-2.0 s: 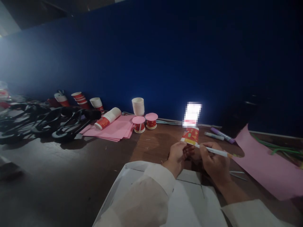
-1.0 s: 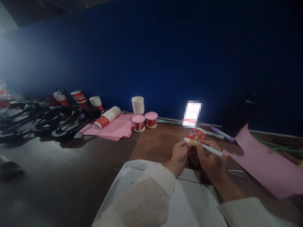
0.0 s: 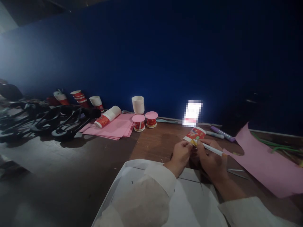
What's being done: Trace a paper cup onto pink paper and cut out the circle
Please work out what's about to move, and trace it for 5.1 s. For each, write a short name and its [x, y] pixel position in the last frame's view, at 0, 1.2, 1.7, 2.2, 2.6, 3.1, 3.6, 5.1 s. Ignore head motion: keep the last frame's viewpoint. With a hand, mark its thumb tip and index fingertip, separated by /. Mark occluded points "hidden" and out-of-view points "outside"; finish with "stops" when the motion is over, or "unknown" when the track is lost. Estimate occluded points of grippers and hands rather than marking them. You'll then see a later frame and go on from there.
left hand: [197, 142]/[194, 147] [196, 139]/[193, 144] [190, 140]/[189, 142] [185, 140]/[188, 140] [185, 140]/[188, 140] [191, 142]/[191, 142] [188, 142]/[190, 141] [195, 140]/[192, 144]

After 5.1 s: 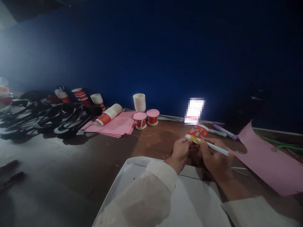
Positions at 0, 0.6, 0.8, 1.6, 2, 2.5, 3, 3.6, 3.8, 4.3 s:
red patterned paper cup: [197, 134] [199, 135] [199, 135] [196, 135] [192, 131] [195, 131] [197, 131] [189, 129] stops
white marker with orange end: [217, 148] [217, 148] [217, 148] [219, 149] [219, 147] [218, 147] [217, 147] [216, 148] [213, 148] [209, 147]
left hand: [197, 138]/[194, 142] [199, 140]/[194, 145] [198, 139]/[194, 143] [193, 140]/[193, 141] [186, 138]/[189, 137] [186, 137]/[189, 137] [193, 137]/[194, 138] [190, 136]/[191, 137] [191, 138]/[192, 138] [194, 137]/[193, 140]
right hand: [202, 140]/[203, 142] [202, 140]/[203, 141] [203, 140]/[203, 141] [205, 140]/[204, 141] [210, 138]/[207, 134] unknown

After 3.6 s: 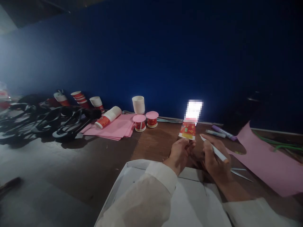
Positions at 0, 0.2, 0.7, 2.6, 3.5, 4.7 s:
white marker with orange end: [215, 149] [212, 149] [208, 149] [205, 148] [205, 148] [210, 149]
left hand: [190, 138]/[190, 138] [190, 139]/[191, 140] [194, 138]/[192, 141] [196, 141]/[194, 145] [196, 142]/[194, 147] unknown
right hand: [206, 143]/[201, 136] [201, 143]/[198, 139] [198, 142]/[196, 141] [197, 143]/[195, 142] [196, 143]/[194, 141] [199, 143]/[197, 141]

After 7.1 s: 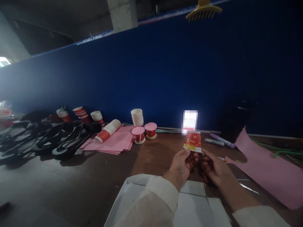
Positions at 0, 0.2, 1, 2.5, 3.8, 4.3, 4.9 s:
red patterned paper cup: [193, 142] [193, 142] [191, 142] [198, 151] [192, 150] stops
white marker with orange end: [217, 157] [217, 157] [212, 157] [214, 149] [212, 156] stops
left hand: [190, 149]/[191, 150] [192, 149]/[191, 150] [195, 150]/[192, 149] [187, 142]/[198, 146] [188, 146]/[190, 144] stops
right hand: [202, 154]/[201, 151] [201, 152]/[202, 154] [198, 150]/[199, 151] [203, 140]/[201, 142] [201, 149]/[199, 144] stops

